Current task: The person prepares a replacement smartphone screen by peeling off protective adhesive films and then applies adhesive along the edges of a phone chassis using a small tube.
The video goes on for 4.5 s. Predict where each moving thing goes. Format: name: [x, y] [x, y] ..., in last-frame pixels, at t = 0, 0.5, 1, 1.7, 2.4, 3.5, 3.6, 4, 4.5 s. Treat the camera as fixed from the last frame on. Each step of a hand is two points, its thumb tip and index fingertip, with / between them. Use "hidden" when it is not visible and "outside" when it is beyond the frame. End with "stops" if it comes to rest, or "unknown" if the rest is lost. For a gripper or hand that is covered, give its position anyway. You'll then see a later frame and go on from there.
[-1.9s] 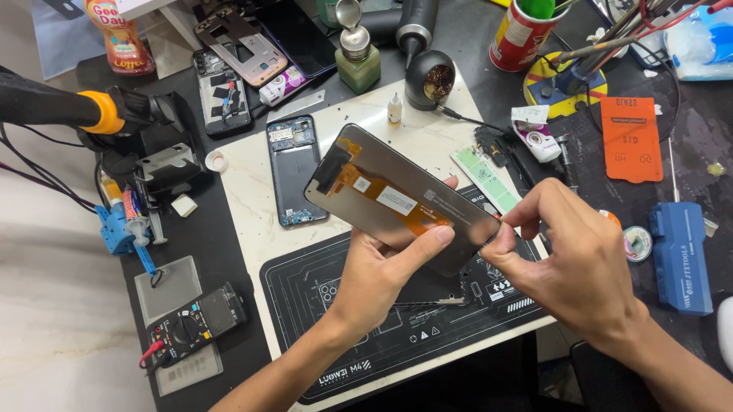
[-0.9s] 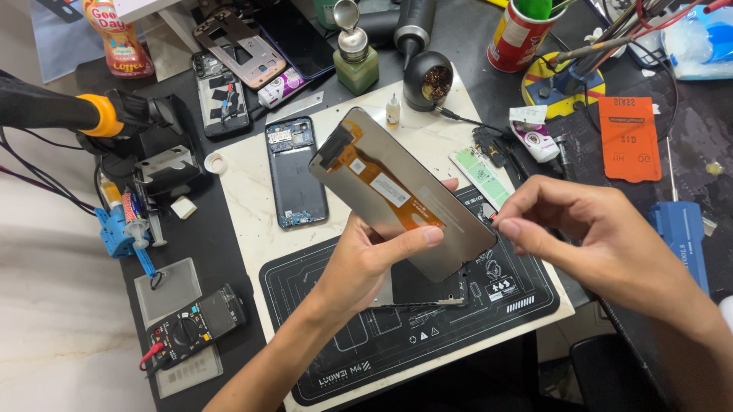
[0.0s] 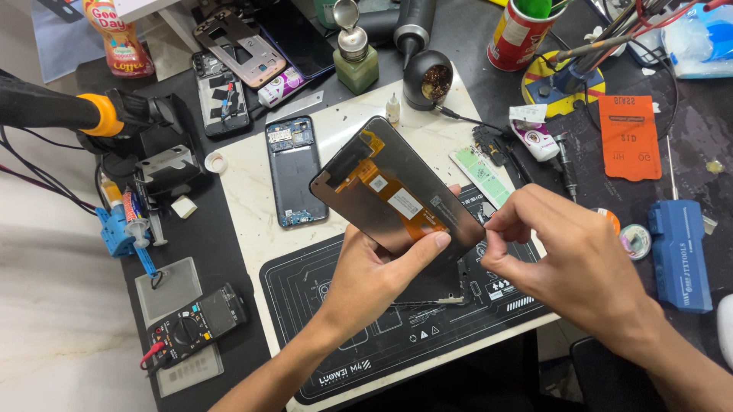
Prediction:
smartphone screen with orange flex cable: [396, 196] [400, 192] [403, 198] [402, 200] [401, 194] [411, 199] [412, 200] [407, 199] [403, 196]
left hand: [441, 241]/[452, 207] [428, 233]/[444, 193] [427, 245]/[445, 214] [437, 254]/[453, 218] [439, 236]/[450, 208] [431, 238]/[448, 192] [431, 238]/[450, 195] [425, 237]/[443, 193] [417, 211]/[432, 173]
right hand: [487, 246]/[501, 231] [516, 236]/[526, 236] [499, 269]/[497, 260] [496, 274]/[499, 267] [481, 242]/[501, 228] [505, 240]/[507, 236] [507, 235]/[505, 239] [546, 229]/[548, 248] [498, 226]/[489, 210]

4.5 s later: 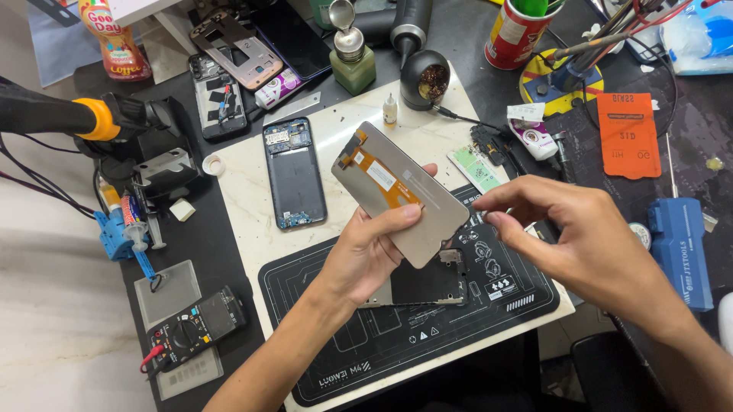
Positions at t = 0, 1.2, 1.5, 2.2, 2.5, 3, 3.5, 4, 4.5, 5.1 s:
left hand: [413, 210]/[429, 172] [419, 213]/[426, 179] [420, 215]/[426, 180] [441, 232]/[444, 190] [440, 228]/[442, 188] [441, 237]/[447, 197] [441, 239]/[442, 177] [429, 225]/[415, 158] [436, 231]/[420, 166] [433, 231]/[416, 164]
right hand: [495, 224]/[486, 208] [484, 213]/[469, 221] [484, 218]/[476, 224] [483, 239]/[500, 230] [476, 236]/[501, 225] [517, 186]/[525, 216] [491, 223]/[478, 232] [494, 217]/[477, 214] [491, 214]/[482, 216] [487, 217]/[476, 224]

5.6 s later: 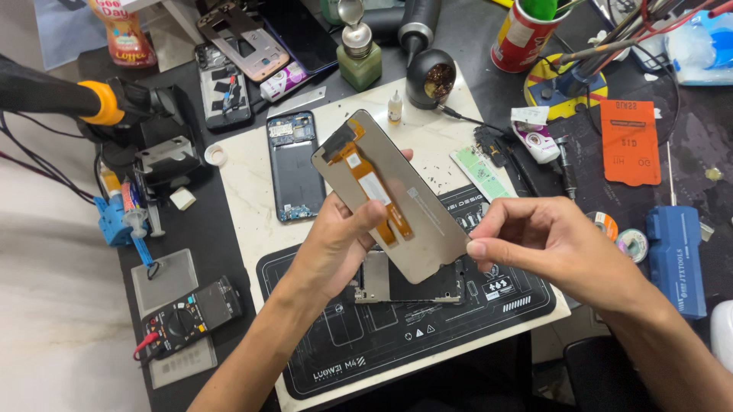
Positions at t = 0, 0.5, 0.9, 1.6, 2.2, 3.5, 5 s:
smartphone screen with orange flex cable: [391, 197] [389, 228] [397, 258] [417, 297] [415, 295] [402, 312] [402, 324]
left hand: [385, 204]/[400, 160] [386, 214]/[404, 188] [395, 250]/[414, 223] [422, 289]/[437, 235] [427, 279]/[430, 286] [429, 302]/[435, 285] [432, 314]/[424, 319]
right hand: [477, 250]/[480, 259] [472, 252]/[477, 266] [448, 259]/[440, 259] [452, 259]/[443, 260] [455, 255]/[453, 250] [466, 290]/[469, 269] [460, 292]/[456, 278]

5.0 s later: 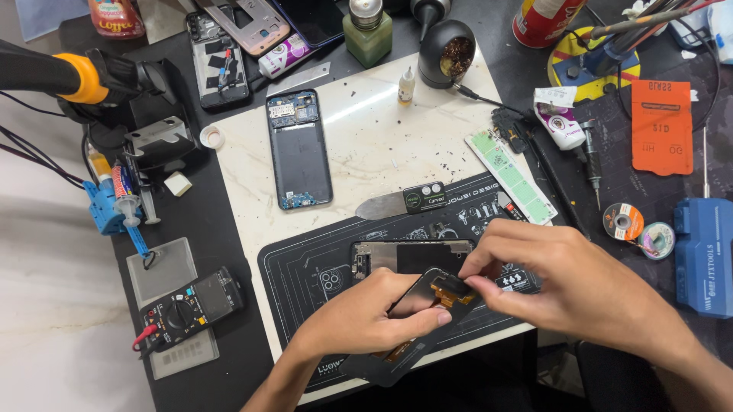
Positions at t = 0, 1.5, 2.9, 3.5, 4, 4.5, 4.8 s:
smartphone screen with orange flex cable: [412, 325] [419, 336] [421, 329] [422, 333] [428, 337] stops
left hand: [445, 316]/[436, 319] [451, 327]/[429, 333] [460, 313]/[453, 313] [459, 319]/[448, 323] [460, 324]/[436, 337] [461, 330]/[442, 336] [461, 332]/[430, 343]
right hand: [477, 294]/[472, 278] [480, 272]/[478, 251] [461, 283]/[480, 270] [469, 279]/[483, 265] [479, 270]/[488, 269] [496, 251]/[490, 256] [494, 242]/[489, 253]

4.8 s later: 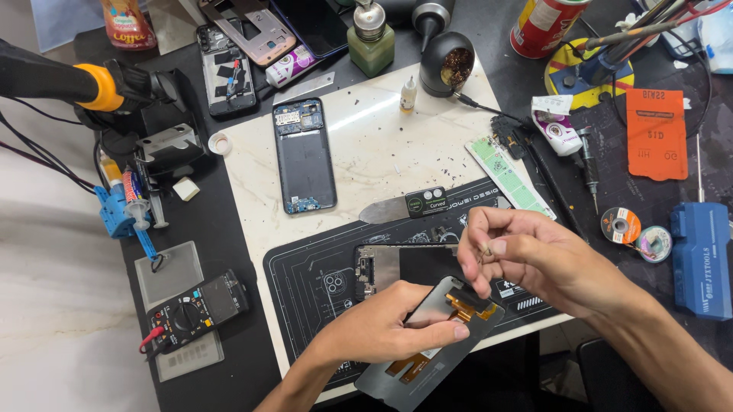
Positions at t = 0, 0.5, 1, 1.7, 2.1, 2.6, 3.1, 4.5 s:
smartphone screen with orange flex cable: [429, 342] [428, 341] [425, 340] [419, 338] [416, 333] [413, 330] [422, 314] [404, 234]
left hand: [461, 332]/[430, 345] [463, 331]/[435, 341] [460, 328]/[431, 338] [455, 321]/[434, 332] [451, 315]/[441, 325] [446, 311]/[436, 319] [430, 300]/[434, 289] outside
right hand: [492, 244]/[487, 256] [504, 215]/[503, 228] [501, 203]/[520, 232] [501, 212]/[492, 220] [474, 199]/[470, 195] [473, 209]/[455, 181] [458, 263]/[445, 265] [477, 222]/[463, 216]

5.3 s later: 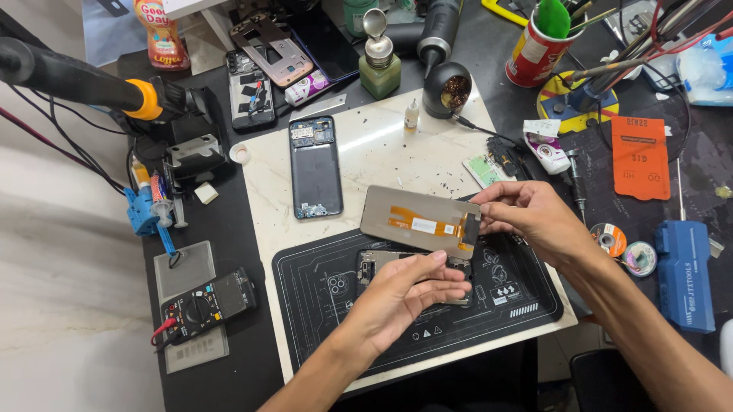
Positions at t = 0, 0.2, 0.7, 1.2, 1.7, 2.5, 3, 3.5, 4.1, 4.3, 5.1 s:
smartphone screen with orange flex cable: [420, 222] [420, 212] [395, 223] [395, 235] [397, 239] [403, 239] [402, 238] [405, 241] [409, 246] [410, 247] [401, 242]
left hand: [438, 252]/[456, 264] [435, 241]/[456, 248] [400, 228]/[416, 221] [403, 250]/[413, 245] [409, 254]/[416, 253] [419, 252]/[424, 244] [415, 251]/[420, 241] [413, 252]/[422, 245] [417, 261]/[426, 252] [418, 261]/[426, 252] [402, 246]/[416, 238]
right hand: [484, 207]/[475, 204] [490, 198]/[479, 197] [491, 221]/[480, 213] [481, 232]/[474, 228] [483, 244]/[481, 232] [474, 237]/[491, 228] [473, 233]/[492, 228] [487, 228]/[494, 224] [497, 219]/[501, 222] [502, 216]/[505, 219] [482, 214]/[507, 228]

